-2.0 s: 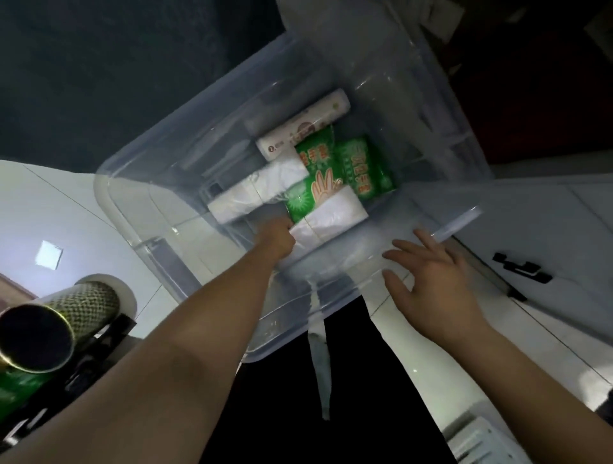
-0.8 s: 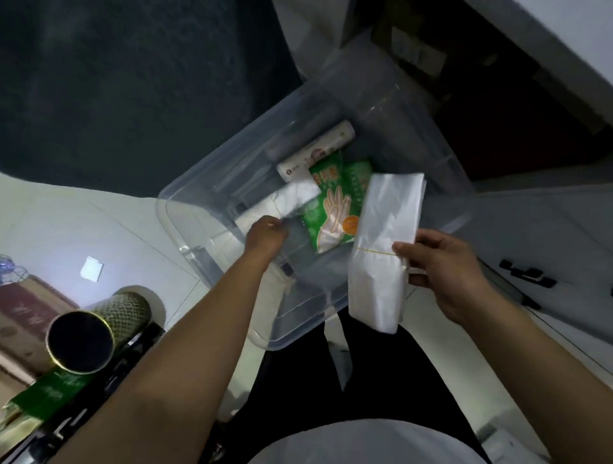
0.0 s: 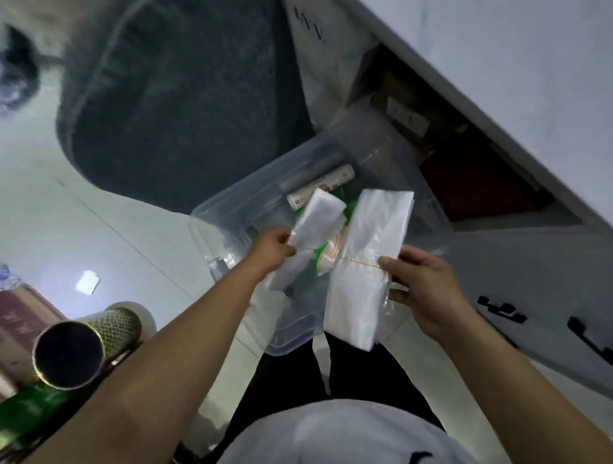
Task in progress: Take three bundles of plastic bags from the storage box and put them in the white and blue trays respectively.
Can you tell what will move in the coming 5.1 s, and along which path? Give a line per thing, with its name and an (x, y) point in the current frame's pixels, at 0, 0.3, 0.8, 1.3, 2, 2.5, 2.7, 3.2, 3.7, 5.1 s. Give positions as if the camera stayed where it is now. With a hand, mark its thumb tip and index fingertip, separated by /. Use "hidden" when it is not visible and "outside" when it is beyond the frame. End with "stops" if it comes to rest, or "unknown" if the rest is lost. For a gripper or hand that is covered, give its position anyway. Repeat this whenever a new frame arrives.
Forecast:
white plastic bag bundle with rubber band: (368, 267) (329, 256) (369, 284) (536, 374) outside outside outside outside outside outside
white plastic bag bundle with rubber band: (306, 236) (284, 240) (316, 246) hidden hidden hidden hidden hidden hidden hidden
left hand: (293, 252)/(294, 247) (292, 267)/(295, 235) (330, 288)/(348, 262) (527, 410)/(532, 349) outside outside outside outside outside outside
right hand: (377, 261)/(374, 252) (342, 253)/(340, 244) (389, 278)/(390, 262) (604, 414)/(603, 355) outside outside outside outside outside outside

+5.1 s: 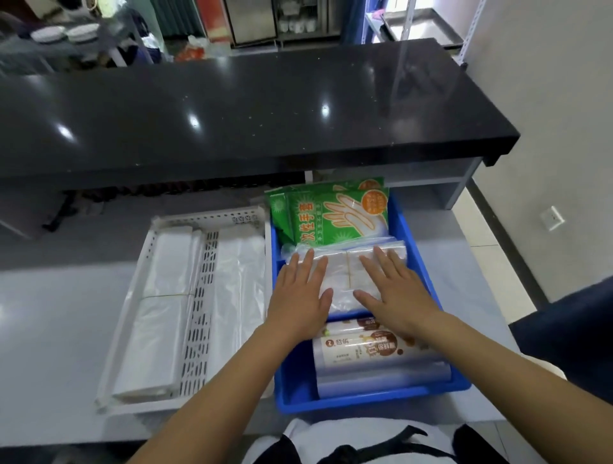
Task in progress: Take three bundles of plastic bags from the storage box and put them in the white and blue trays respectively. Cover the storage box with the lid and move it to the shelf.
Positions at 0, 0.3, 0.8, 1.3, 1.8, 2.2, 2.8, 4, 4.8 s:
left hand: (329, 285)/(322, 252) (326, 284)/(323, 254) (272, 344)/(270, 298) (242, 415)/(243, 390) (222, 411)/(224, 394) (236, 411)/(232, 375) outside outside outside
right hand: (356, 289)/(363, 252) (355, 286)/(362, 251) (330, 358)/(344, 320) (370, 413)/(380, 393) (361, 395)/(370, 389) (355, 403)/(365, 384) outside outside outside/(89, 458)

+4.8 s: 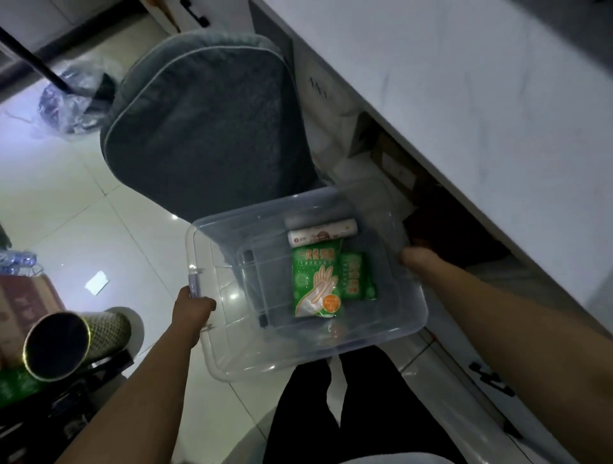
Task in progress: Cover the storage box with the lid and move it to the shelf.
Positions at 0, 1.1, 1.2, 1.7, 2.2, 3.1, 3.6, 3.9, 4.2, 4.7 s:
clear plastic storage box: (306, 282) outside outside outside outside outside outside outside outside outside
left hand: (212, 306)/(205, 293) outside outside outside outside outside outside outside outside outside
right hand: (400, 258)/(407, 254) outside outside outside outside outside outside outside outside outside

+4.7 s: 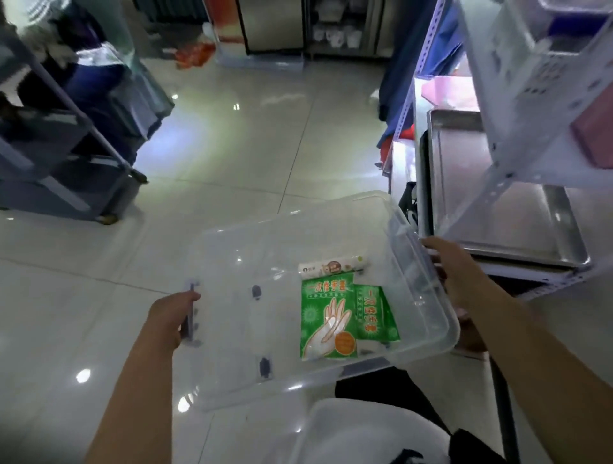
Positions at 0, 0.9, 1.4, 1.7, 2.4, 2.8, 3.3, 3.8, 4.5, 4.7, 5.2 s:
clear plastic storage box: (314, 304) (307, 130) (344, 96) (353, 97) (331, 122) (328, 170) (333, 186) stops
clear plastic box lid: hidden (406, 141) (406, 141) (406, 141) (406, 141) (406, 141) (406, 141) (406, 141) (371, 134) (368, 126) (339, 171)
left hand: (202, 292)/(198, 296) (251, 85)/(248, 86) (323, 43)/(322, 42) (344, 45)/(342, 42) (343, 88)/(343, 87) (345, 136)/(344, 136) (365, 152)/(364, 149) (387, 151)/(394, 150) (365, 108)/(367, 105) (361, 82)/(366, 74) (362, 124)/(370, 121)
right hand: (417, 239)/(412, 251) (367, 85)/(366, 94) (383, 87)/(381, 91) (388, 92)/(383, 97) (332, 127)/(328, 127) (328, 182)/(325, 187) (334, 202)/(334, 211) (329, 206)/(333, 213) (342, 165)/(347, 176) (338, 152)/(346, 174) (326, 188)/(327, 197)

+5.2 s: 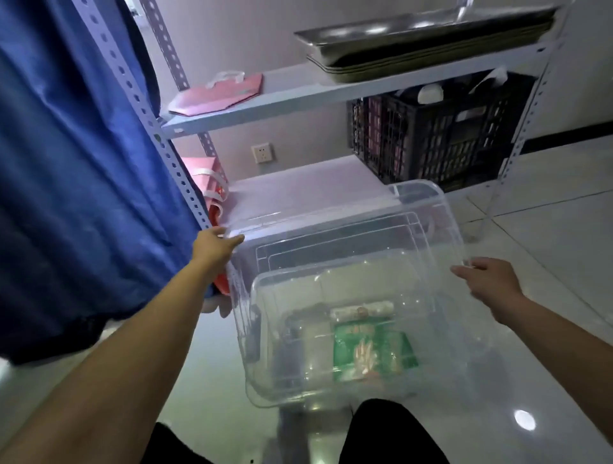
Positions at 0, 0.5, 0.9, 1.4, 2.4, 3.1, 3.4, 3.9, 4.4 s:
clear plastic storage box: (354, 340) (354, 340) (354, 340) (348, 346) (349, 339) (317, 216) (311, 203) (301, 185) (304, 172)
clear plastic box lid: (350, 292) (348, 323) (347, 329) (348, 329) (349, 324) (314, 181) (313, 166) (303, 137) (307, 127)
left hand: (244, 233)/(227, 229) (263, 320)/(261, 291) (255, 334)/(247, 303) (255, 336)/(250, 334) (253, 369)/(259, 358) (199, 225)/(213, 224) (223, 210)/(218, 199) (222, 174)/(201, 169) (236, 156)/(224, 161)
right hand: (448, 267)/(460, 265) (430, 309)/(437, 293) (428, 313)/(446, 301) (421, 308)/(441, 309) (442, 344)/(442, 334) (427, 189)/(418, 181) (394, 188)/(399, 174) (375, 156)/(378, 146) (331, 135)/(347, 136)

